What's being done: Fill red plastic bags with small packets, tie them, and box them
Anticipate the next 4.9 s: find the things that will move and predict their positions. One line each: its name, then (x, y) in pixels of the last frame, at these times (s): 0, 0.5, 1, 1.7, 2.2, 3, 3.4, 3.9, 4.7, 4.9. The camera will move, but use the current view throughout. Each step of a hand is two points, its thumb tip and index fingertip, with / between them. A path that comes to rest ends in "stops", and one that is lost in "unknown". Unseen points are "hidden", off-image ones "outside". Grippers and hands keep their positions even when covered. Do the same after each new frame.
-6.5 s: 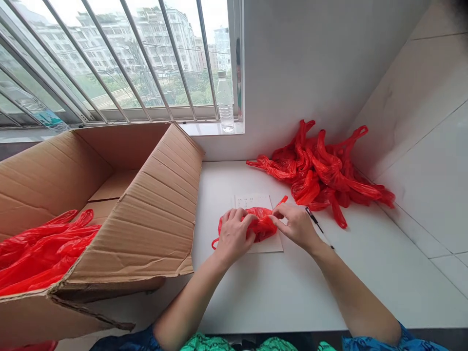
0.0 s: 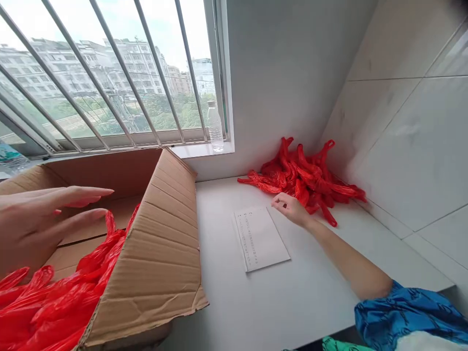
red plastic bag: (265, 183) (263, 186) (251, 219) (249, 223) (254, 229) (252, 228) (252, 229) (252, 229) (253, 233) (252, 234)
right hand: (272, 204)/(272, 207) (266, 189)/(268, 186) (268, 211)/(263, 208) (263, 232)/(264, 227) (274, 221)/(272, 219) unknown

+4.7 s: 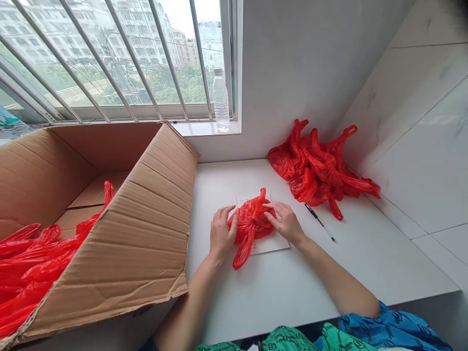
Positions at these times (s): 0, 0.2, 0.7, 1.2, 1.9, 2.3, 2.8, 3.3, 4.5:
red plastic bag: (252, 218) (251, 219) (253, 222) (257, 222) (258, 217) (258, 217) (254, 216) (255, 216) (264, 274)
left hand: (236, 217)/(237, 209) (236, 218)/(234, 212) (233, 222)/(234, 208) (230, 214)/(231, 210) (243, 217)/(244, 227) (243, 217)/(243, 229) (223, 216)/(223, 208) (242, 222)/(243, 214) (248, 280)/(243, 275)
right hand: (266, 215)/(262, 207) (260, 224)/(259, 212) (269, 212)/(268, 214) (270, 218)/(268, 217) (272, 211)/(276, 217) (273, 210)/(276, 216) (277, 214)/(276, 214) (277, 216)/(271, 210) (288, 220)/(279, 219)

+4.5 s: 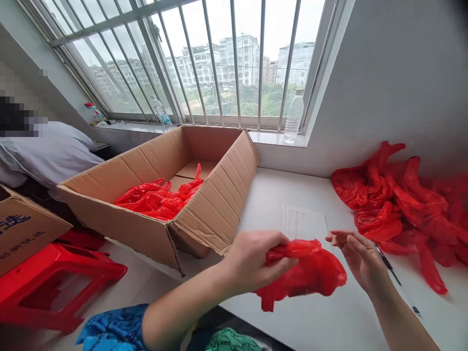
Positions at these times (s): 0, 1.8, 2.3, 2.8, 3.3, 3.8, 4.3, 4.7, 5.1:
red plastic bag: (303, 270) (194, 172) stops
red plastic bag: (348, 185) (348, 185) (348, 185) (328, 199) (304, 217) (302, 218) (299, 217) (302, 225) (301, 234)
right hand: (344, 239)/(332, 234) (303, 237)/(297, 235) (331, 199)/(327, 196) unknown

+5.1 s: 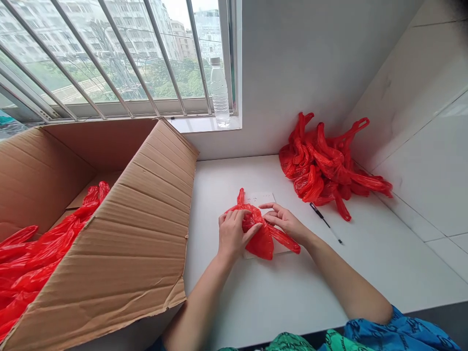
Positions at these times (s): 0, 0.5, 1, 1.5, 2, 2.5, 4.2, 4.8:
red plastic bag: (257, 232) (252, 222) (253, 220) (253, 230) (252, 226) (258, 222) (273, 249) (265, 236)
left hand: (255, 222)/(252, 217) (244, 218)/(249, 218) (253, 223)/(254, 217) (252, 220)/(256, 219) (236, 214)/(239, 205) (231, 210)/(232, 209) (231, 270)/(232, 283) (259, 260)/(241, 277)
right hand: (266, 216)/(259, 210) (266, 216)/(264, 216) (265, 220)/(266, 220) (265, 220)/(262, 217) (275, 216)/(273, 213) (287, 203)/(288, 208) unknown

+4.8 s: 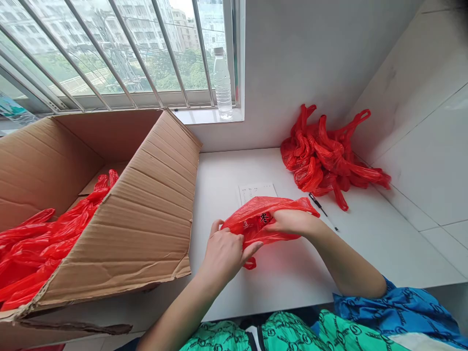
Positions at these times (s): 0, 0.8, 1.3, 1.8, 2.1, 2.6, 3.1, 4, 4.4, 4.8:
red plastic bag: (263, 220) (262, 220) (263, 220) (264, 219) (264, 219) (264, 219) (262, 220) (265, 219) (263, 214) (270, 212)
small red packet with black-and-white label: hidden (252, 231) (254, 221) (255, 219) (255, 221) (253, 226) hidden hidden hidden hidden
left hand: (257, 242)/(240, 257) (252, 237)/(248, 230) (247, 221)/(249, 228) (246, 222)/(250, 207) (245, 223)/(250, 208) (244, 224)/(247, 210) (241, 230)/(246, 216) (226, 265)/(218, 229) (211, 198)/(207, 188) (265, 186)/(260, 157)
right hand: (265, 226)/(278, 229) (266, 230)/(267, 235) (262, 208)/(262, 219) (260, 206)/(263, 217) (261, 210)/(265, 218) (262, 217)/(263, 224) (269, 209)/(272, 219) (321, 198)/(322, 199) (317, 148)/(310, 158) (266, 172)/(252, 170)

